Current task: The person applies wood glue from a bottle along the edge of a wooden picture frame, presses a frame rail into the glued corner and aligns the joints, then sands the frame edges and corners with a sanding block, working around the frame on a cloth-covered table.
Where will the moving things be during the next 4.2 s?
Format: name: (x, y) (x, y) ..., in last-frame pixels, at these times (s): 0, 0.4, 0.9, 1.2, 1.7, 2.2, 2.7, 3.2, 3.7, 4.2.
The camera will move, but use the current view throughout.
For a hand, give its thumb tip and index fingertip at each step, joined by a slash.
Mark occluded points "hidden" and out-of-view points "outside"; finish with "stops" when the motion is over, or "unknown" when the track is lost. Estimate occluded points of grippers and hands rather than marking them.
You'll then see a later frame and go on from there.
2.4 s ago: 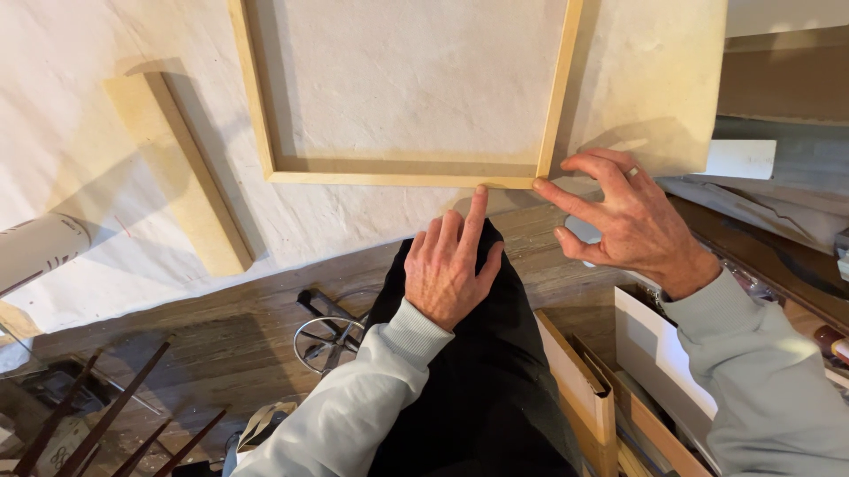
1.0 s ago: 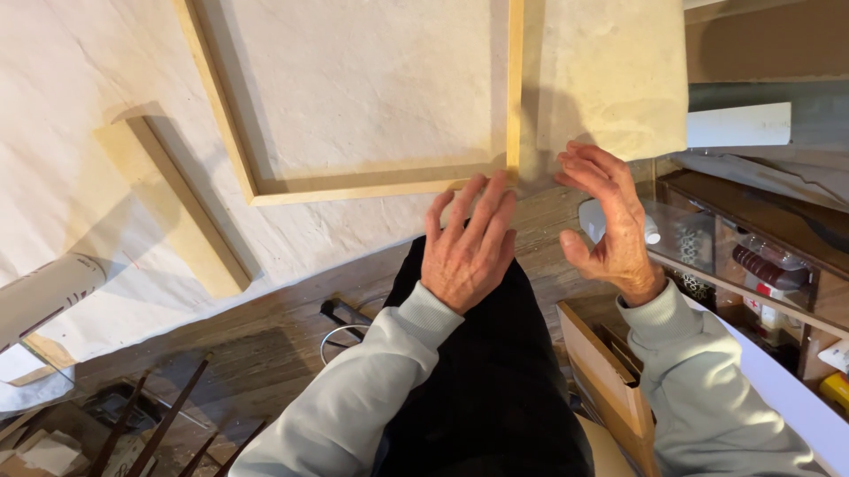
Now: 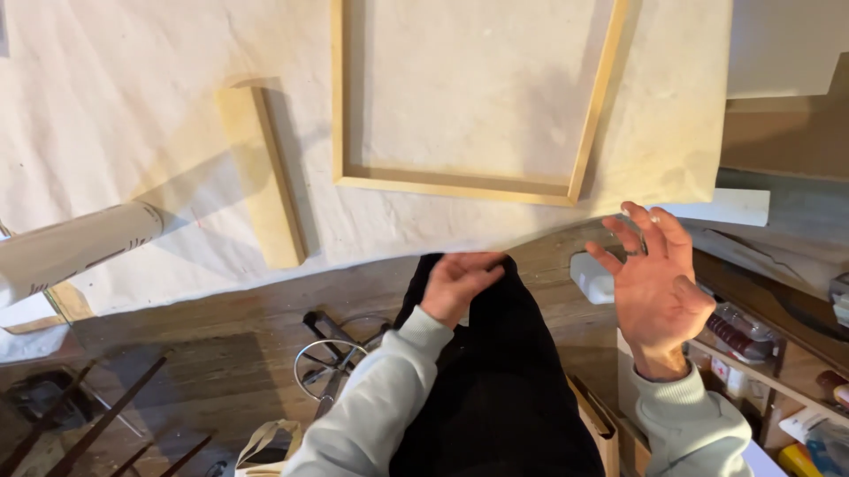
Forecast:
light wooden picture frame: (471, 73) (471, 73) (471, 73) (471, 73) (520, 17) outside hidden outside outside outside
left hand: (477, 267)/(470, 237) (484, 287)/(482, 283) (359, 377)/(351, 360) (379, 380)/(378, 363) (552, 202)/(580, 175) (827, 341)/outside unknown
right hand: (691, 280)/(656, 212) (714, 301)/(681, 225) (765, 328)/(718, 239) (776, 331)/(739, 236) outside/(838, 266) outside unknown

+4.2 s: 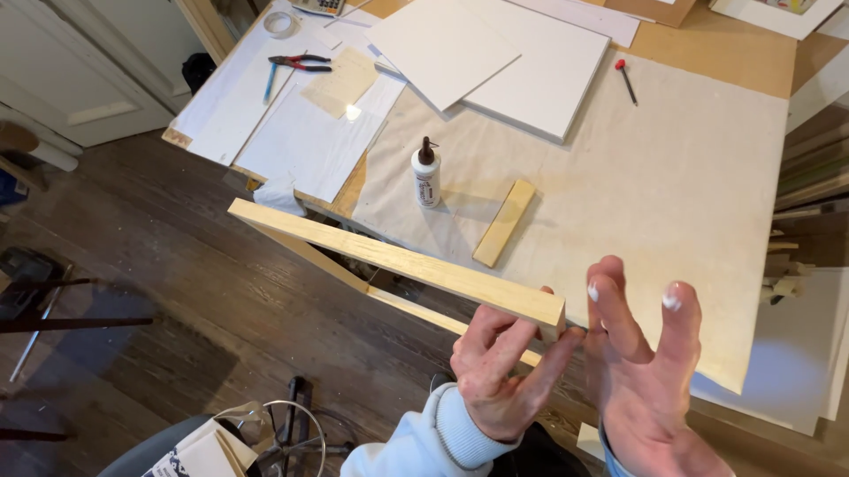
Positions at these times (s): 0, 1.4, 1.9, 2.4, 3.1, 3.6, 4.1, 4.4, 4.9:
light wooden picture frame: (405, 276) (437, 249) (430, 245) (248, 351) (229, 353) (234, 353) (250, 338) (249, 331) (267, 321)
left hand: (576, 333)/(546, 316) (592, 335)/(564, 316) (556, 323)/(538, 295) (297, 342)/(285, 315) (415, 372)/(399, 326) (425, 379)/(408, 328) (434, 375)/(418, 332) (437, 373)/(418, 337) (443, 371)/(426, 329)
right hand: (708, 441)/(670, 283) (708, 395)/(643, 240) (748, 420)/(692, 305) (610, 341)/(529, 257) (539, 404)/(489, 338) (543, 416)/(500, 348) (545, 387)/(516, 326) (536, 397)/(510, 349) (564, 429)/(567, 370)

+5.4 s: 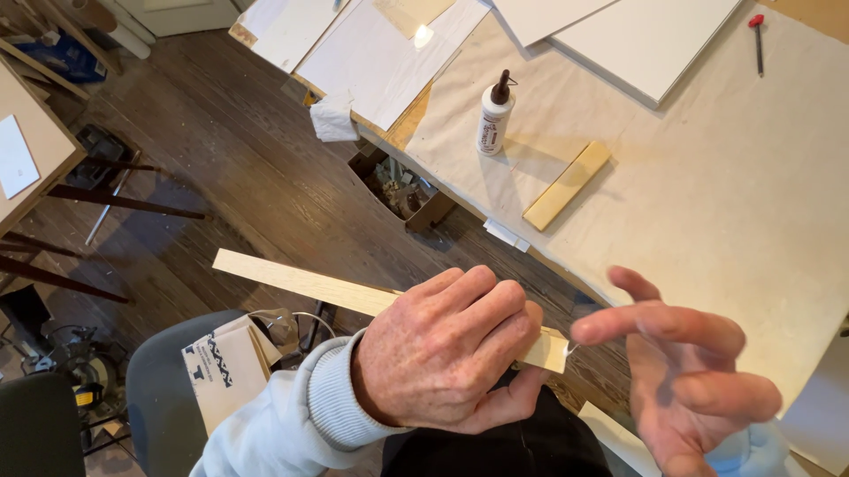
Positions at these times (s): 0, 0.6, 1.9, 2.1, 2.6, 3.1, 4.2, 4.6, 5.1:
light wooden picture frame: (382, 305) (390, 325) (495, 357) (501, 353) (615, 294) (485, 260) (552, 327) (629, 334) (558, 313)
left hand: (532, 373)/(521, 330) (537, 364)/(524, 321) (297, 334)/(299, 312) (297, 335)/(314, 299) (591, 328)/(612, 260) (584, 284)/(597, 208) (378, 281)/(397, 243) (433, 318)/(396, 261) (671, 374)/(679, 317)
right hand: (701, 467)/(692, 375) (622, 433)/(703, 366) (674, 333)/(827, 311) (674, 343)/outside (617, 306)/(775, 263) (602, 277)/(730, 201) (724, 338)/outside (719, 351)/outside (674, 344)/outside

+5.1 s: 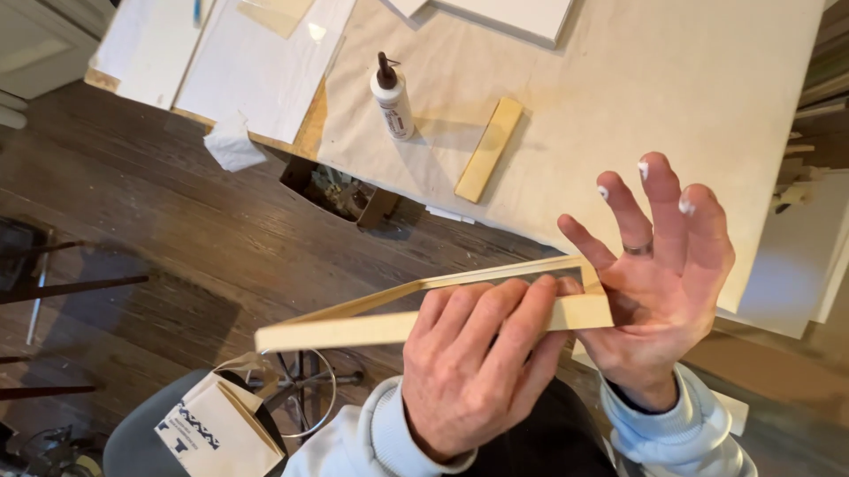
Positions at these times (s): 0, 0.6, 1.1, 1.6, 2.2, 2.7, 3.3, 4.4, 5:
light wooden picture frame: (444, 305) (514, 293) (493, 324) (551, 322) (542, 337) (275, 344) (216, 342) (187, 336) (184, 330)
left hand: (560, 332)/(544, 278) (360, 311)/(354, 289) (288, 326)/(304, 296) (376, 295)/(381, 267) (466, 389)/(490, 355) (330, 376)/(328, 348) (384, 343)/(352, 332) (393, 338)/(362, 326) (399, 340)/(368, 330)
right hand: (561, 299)/(691, 198) (641, 342)/outside (684, 311)/(836, 243) (657, 361)/outside (527, 356)/(611, 232) (576, 400)/(484, 227) outside/(465, 364) (494, 463)/(469, 353) (534, 461)/(525, 356)

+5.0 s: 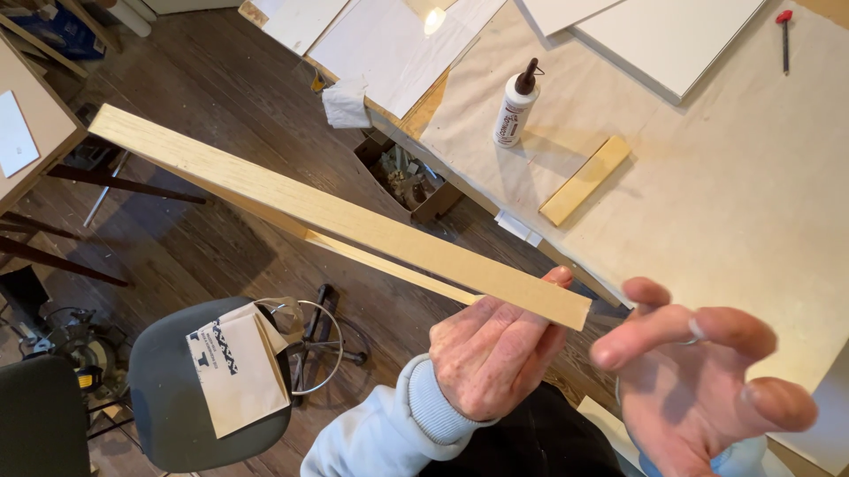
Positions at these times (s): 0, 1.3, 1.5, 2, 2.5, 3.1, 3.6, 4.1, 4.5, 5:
light wooden picture frame: (342, 225) (355, 221) (355, 227) (379, 271) (833, 282) (793, 275) (822, 297) stops
left hand: (559, 309)/(551, 288) (568, 311)/(564, 289) (576, 325)/(577, 302) outside outside (744, 389)/(764, 388) (811, 390)/(841, 372) (740, 364)/(785, 335) (671, 437)/(646, 316) (658, 469)/(672, 333)
right hand: (700, 476)/(742, 369) outside/(753, 398) (646, 362)/(758, 296) outside outside (709, 391)/(708, 364) (703, 397)/(690, 369) (718, 473)/(687, 389) outside/(677, 355) outside/(664, 354)

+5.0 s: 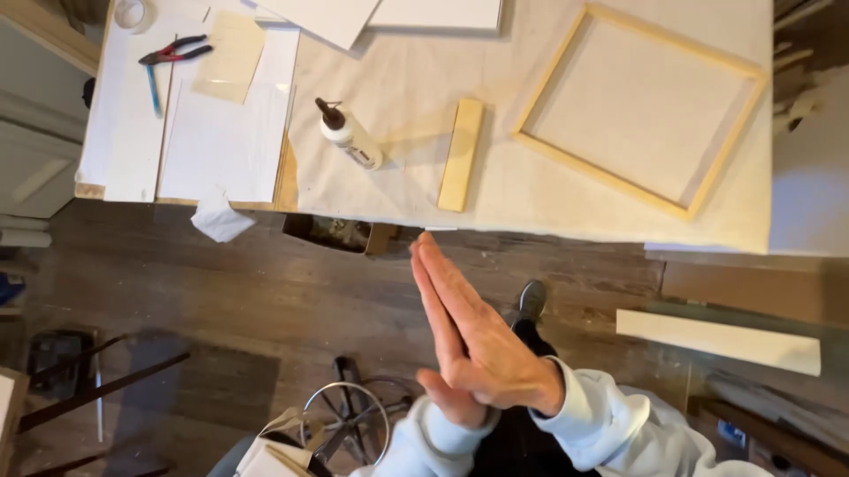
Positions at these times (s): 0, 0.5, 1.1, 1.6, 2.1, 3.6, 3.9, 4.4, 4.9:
left hand: (395, 366)/(405, 245) (389, 306)/(412, 221) (383, 368)/(400, 247) (366, 363)/(376, 250) (339, 346)/(367, 235) (361, 245)/(410, 237) (399, 251)/(414, 257) (392, 300)/(387, 242) (363, 282)/(384, 229)
right hand: (418, 376)/(421, 261) (438, 404)/(418, 268) (416, 366)/(400, 249) (392, 397)/(385, 256) (407, 424)/(390, 292) (570, 240)/(442, 231) (545, 260)/(424, 241) (404, 325)/(382, 253) (378, 386)/(378, 291)

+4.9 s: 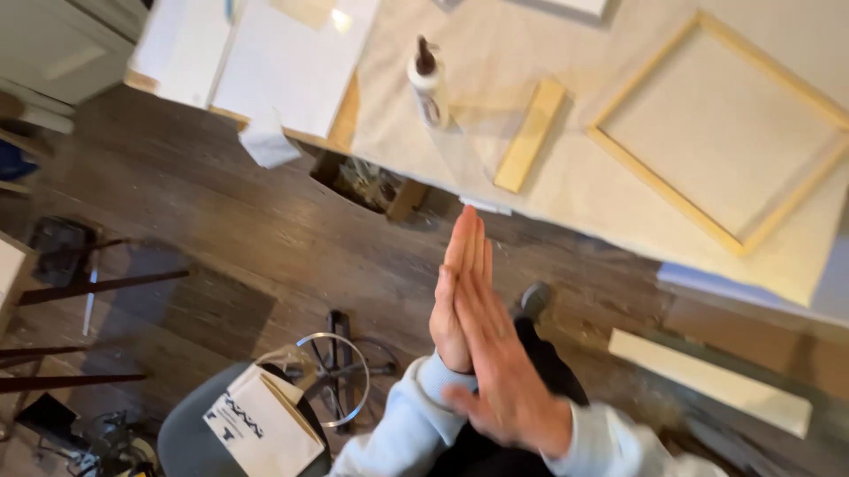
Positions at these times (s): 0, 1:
left hand: (450, 272)/(476, 220) (421, 227)/(429, 206)
right hand: (450, 387)/(460, 284) (569, 269)/(495, 253)

